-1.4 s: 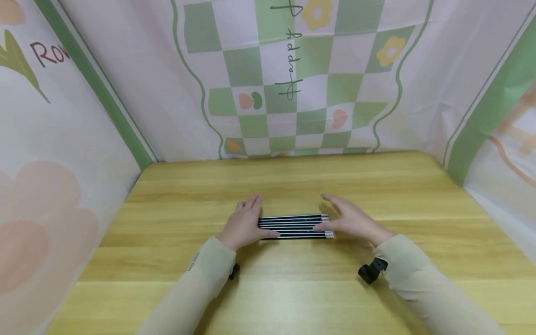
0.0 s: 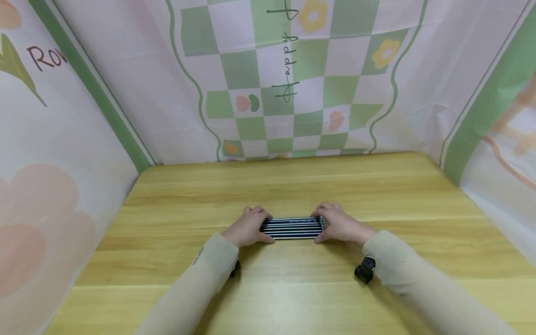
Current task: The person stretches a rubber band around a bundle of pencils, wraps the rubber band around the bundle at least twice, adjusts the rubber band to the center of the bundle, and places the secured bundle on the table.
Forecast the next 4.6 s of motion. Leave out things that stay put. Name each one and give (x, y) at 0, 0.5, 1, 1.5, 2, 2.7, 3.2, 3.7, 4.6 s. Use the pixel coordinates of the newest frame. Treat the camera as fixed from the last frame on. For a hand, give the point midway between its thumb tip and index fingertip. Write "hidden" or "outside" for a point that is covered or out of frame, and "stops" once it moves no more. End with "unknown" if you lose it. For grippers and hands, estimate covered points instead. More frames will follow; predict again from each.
bundle of black striped pencils: (294, 228) (294, 227) (294, 228) (294, 229) (295, 227) (295, 222) (295, 215) (297, 211) (299, 215)
left hand: (286, 229) (286, 229) (287, 230) (288, 231) (286, 236) (285, 233) (290, 220) (291, 212) (296, 215)
right hand: (323, 229) (322, 227) (321, 227) (321, 228) (323, 228) (322, 224) (327, 213) (334, 208) (328, 210)

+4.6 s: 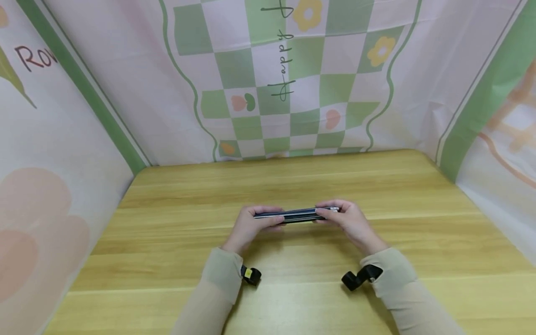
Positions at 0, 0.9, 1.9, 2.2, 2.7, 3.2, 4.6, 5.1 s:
yellow rubber band: (362, 240) (362, 240) (362, 240) (362, 240) (362, 240) (360, 239) (337, 213) (326, 211)
right hand: (326, 209) (327, 205) (328, 209) (339, 202) (355, 207) (362, 233) (346, 205) (335, 200)

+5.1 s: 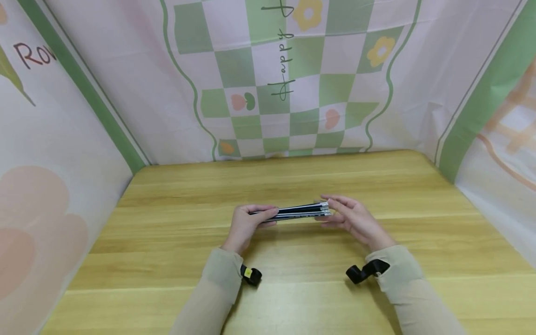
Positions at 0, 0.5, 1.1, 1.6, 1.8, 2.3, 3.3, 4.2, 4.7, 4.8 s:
yellow rubber band: (326, 210) (321, 211) (317, 214) (317, 212) (319, 212) (323, 212) (323, 202) (320, 206) (316, 208) (315, 206)
right hand: (335, 200) (324, 209) (322, 216) (320, 213) (320, 210) (323, 203) (336, 193) (328, 208) stops

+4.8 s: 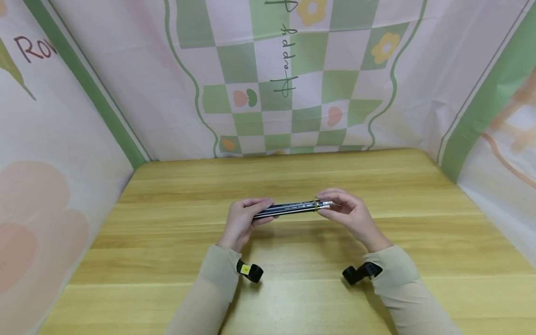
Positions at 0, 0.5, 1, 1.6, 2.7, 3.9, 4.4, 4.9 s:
yellow rubber band: (317, 205) (315, 211) (316, 212) hidden (312, 215) (301, 211) stops
left hand: (282, 201) (291, 209) (293, 208) (296, 210) (298, 210) (293, 207) (284, 208) (277, 212)
right hand: (330, 206) (322, 211) (324, 212) (318, 216) (317, 215) (330, 206) (332, 206) (331, 211)

